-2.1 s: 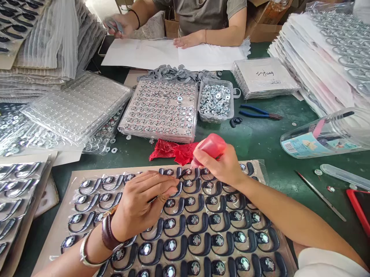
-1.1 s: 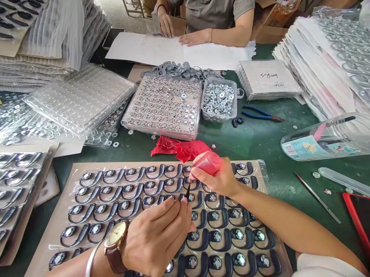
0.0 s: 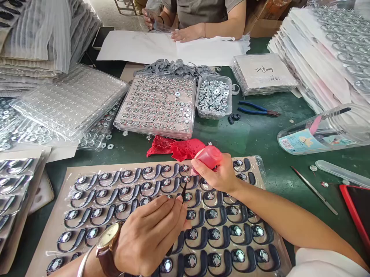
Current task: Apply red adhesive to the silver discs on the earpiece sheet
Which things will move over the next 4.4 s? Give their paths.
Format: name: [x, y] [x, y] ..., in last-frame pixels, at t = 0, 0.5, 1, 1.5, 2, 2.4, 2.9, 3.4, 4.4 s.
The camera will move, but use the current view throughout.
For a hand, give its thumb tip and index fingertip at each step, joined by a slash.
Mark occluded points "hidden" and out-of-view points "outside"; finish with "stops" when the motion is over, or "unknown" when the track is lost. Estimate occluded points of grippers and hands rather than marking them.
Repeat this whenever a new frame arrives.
red glue squeeze bottle: [208, 158] [208, 160] [205, 165] [217, 171] [206, 182] [206, 178] [209, 176] [211, 175] [208, 180]
black tweezers: [183, 195] [179, 195] [173, 189] [182, 214] [187, 217] [186, 219] [186, 219] [184, 218] [179, 214]
left hand: [184, 222]/[190, 211] [178, 215]/[186, 205] [168, 197]/[178, 195] [181, 237]/[187, 224] [190, 251]/[192, 242] [189, 250]/[193, 241] [188, 249]/[192, 239] [185, 249]/[191, 236] [172, 233]/[184, 227]
right hand: [193, 164]/[195, 170] [193, 165]/[195, 172] [188, 174]/[191, 172] [203, 182]/[206, 183] [189, 194]/[192, 191] [190, 188]/[192, 182] [192, 184]/[195, 182] [196, 181]/[198, 187] [191, 190]/[195, 191]

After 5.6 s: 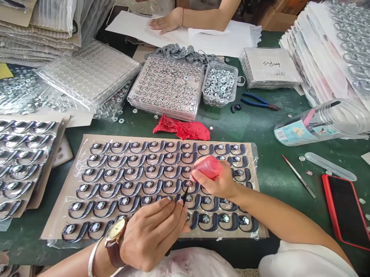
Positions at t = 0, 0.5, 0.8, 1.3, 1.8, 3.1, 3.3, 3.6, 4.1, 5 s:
red glue squeeze bottle: [208, 168] [211, 167] [209, 166] [208, 168] [214, 168] [211, 183] [209, 184] [212, 182] [208, 186] [209, 207]
black tweezers: [183, 201] [183, 201] [183, 201] [180, 197] [175, 202] [184, 221] [185, 221] [184, 221] [181, 217] [180, 246]
left hand: [185, 223]/[189, 213] [183, 222]/[187, 212] [182, 221]/[188, 211] [177, 212]/[185, 206] [175, 209]/[183, 207] [185, 244]/[190, 236] [186, 244]/[190, 235] [185, 242]/[190, 234] [176, 230]/[185, 228] outside/[183, 263]
right hand: [193, 175]/[195, 174] [196, 170]/[198, 174] [196, 170]/[198, 176] [194, 173]/[196, 179] [200, 186]/[202, 183] [196, 189]/[198, 190] [194, 191]/[197, 190] [198, 187]/[200, 194] [193, 194]/[196, 197] [191, 219]/[196, 212]

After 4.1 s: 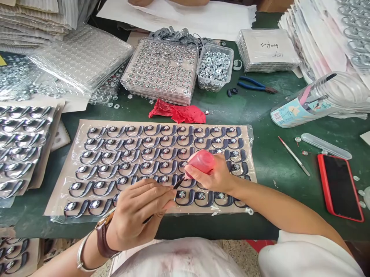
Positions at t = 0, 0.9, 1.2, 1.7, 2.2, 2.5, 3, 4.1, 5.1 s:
red glue squeeze bottle: [201, 162] [202, 181] [199, 183] [202, 179] [205, 183] [205, 184] [202, 177] [218, 177] [228, 181]
black tweezers: [173, 189] [174, 217] [175, 217] [175, 217] [176, 226] [176, 224] [167, 217] [169, 217] [199, 215]
left hand: [169, 200]/[177, 198] [175, 244]/[176, 231] [175, 243]/[178, 232] [174, 242]/[177, 233] [185, 252]/[180, 240] [182, 253]/[178, 239] [163, 228]/[172, 225] [173, 233]/[179, 227] [200, 244]/[204, 235]
right hand: [186, 169]/[190, 173] [184, 191]/[189, 187] [181, 195]/[186, 189] [185, 187]/[189, 185] [189, 188]/[192, 191] [188, 188]/[191, 188] [187, 184]/[192, 190] [207, 197]/[211, 192] [210, 187]/[213, 187]

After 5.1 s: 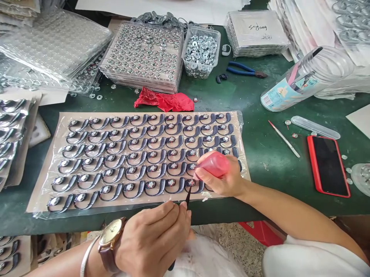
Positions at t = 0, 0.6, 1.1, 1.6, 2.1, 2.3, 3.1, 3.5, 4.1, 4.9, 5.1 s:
red glue squeeze bottle: [213, 165] [214, 164] [213, 165] [215, 179] [216, 148] [212, 150] [214, 147] [216, 146] [214, 154] [210, 133] [209, 133]
black tweezers: [187, 202] [186, 201] [183, 196] [177, 190] [186, 180] [188, 181] [187, 181] [186, 178] [180, 169] [189, 165] [190, 168]
left hand: [186, 229]/[190, 220] [184, 224]/[189, 214] [181, 213]/[187, 207] [174, 192]/[183, 194] [187, 199]/[190, 191] [186, 200]/[191, 195] [186, 201]/[191, 194] [188, 196]/[191, 189] [178, 175]/[186, 174] [190, 186]/[192, 179] [193, 190]/[193, 182]
right hand: [195, 172]/[199, 173] [198, 169]/[201, 176] [196, 171]/[201, 179] [196, 187]/[200, 178] [198, 154]/[201, 152] [195, 158]/[200, 159] [197, 151]/[200, 153] [202, 148]/[203, 157] [196, 162]/[201, 160] [195, 140]/[200, 141] [194, 139]/[199, 142]

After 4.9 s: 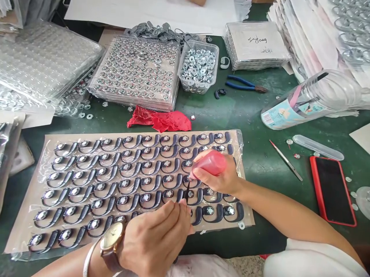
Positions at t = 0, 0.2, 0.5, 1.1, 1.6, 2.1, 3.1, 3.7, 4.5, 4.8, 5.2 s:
red glue squeeze bottle: [210, 164] [209, 164] [213, 162] [210, 160] [213, 160] [214, 163] [206, 145] [208, 143] [209, 144] [207, 149] [207, 125]
black tweezers: [187, 197] [188, 198] [187, 197] [186, 196] [184, 194] [179, 186] [186, 179] [185, 178] [182, 173] [176, 165] [178, 161]
left hand: [188, 223]/[190, 217] [191, 225]/[191, 219] [189, 224]/[190, 219] [186, 221]/[189, 217] [183, 217]/[190, 208] [173, 198]/[181, 195] [188, 205]/[190, 197] [187, 205]/[190, 196] [180, 190]/[186, 184] [172, 169]/[182, 169] [177, 180]/[183, 171]
right hand: [193, 172]/[198, 172] [192, 171]/[197, 173] [195, 168]/[198, 165] [193, 165]/[198, 167] [197, 163]/[200, 170] [195, 172]/[202, 172] [190, 151]/[193, 151] [192, 146]/[195, 151] [194, 147]/[197, 155] [191, 156]/[195, 155] [192, 127]/[197, 137]

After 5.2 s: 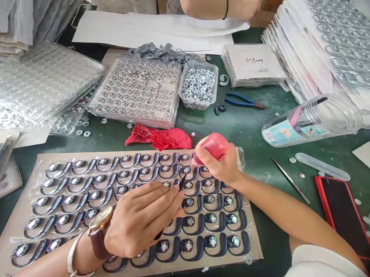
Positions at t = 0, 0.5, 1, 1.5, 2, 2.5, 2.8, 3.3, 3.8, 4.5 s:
red glue squeeze bottle: [210, 148] [204, 153] [210, 150] [208, 149] [208, 152] [211, 145] [207, 133] [200, 139] [204, 136] [207, 135]
black tweezers: [179, 188] [183, 187] [183, 187] [182, 185] [178, 182] [172, 178] [177, 172] [183, 171] [183, 171] [180, 169]
left hand: [179, 211]/[186, 201] [187, 216]/[189, 205] [185, 212]/[189, 203] [182, 210]/[188, 199] [176, 195]/[184, 190] [171, 179]/[179, 179] [175, 192]/[183, 184] [188, 197]/[189, 188] [187, 197]/[189, 186] [179, 189]/[186, 180]
right hand: [195, 151]/[200, 160] [188, 157]/[191, 160] [195, 150]/[197, 161] [194, 149]/[196, 161] [193, 152]/[195, 163] [194, 151]/[198, 158] [194, 130]/[199, 145] [187, 141]/[190, 153] [190, 137]/[192, 148] [193, 134]/[196, 149]

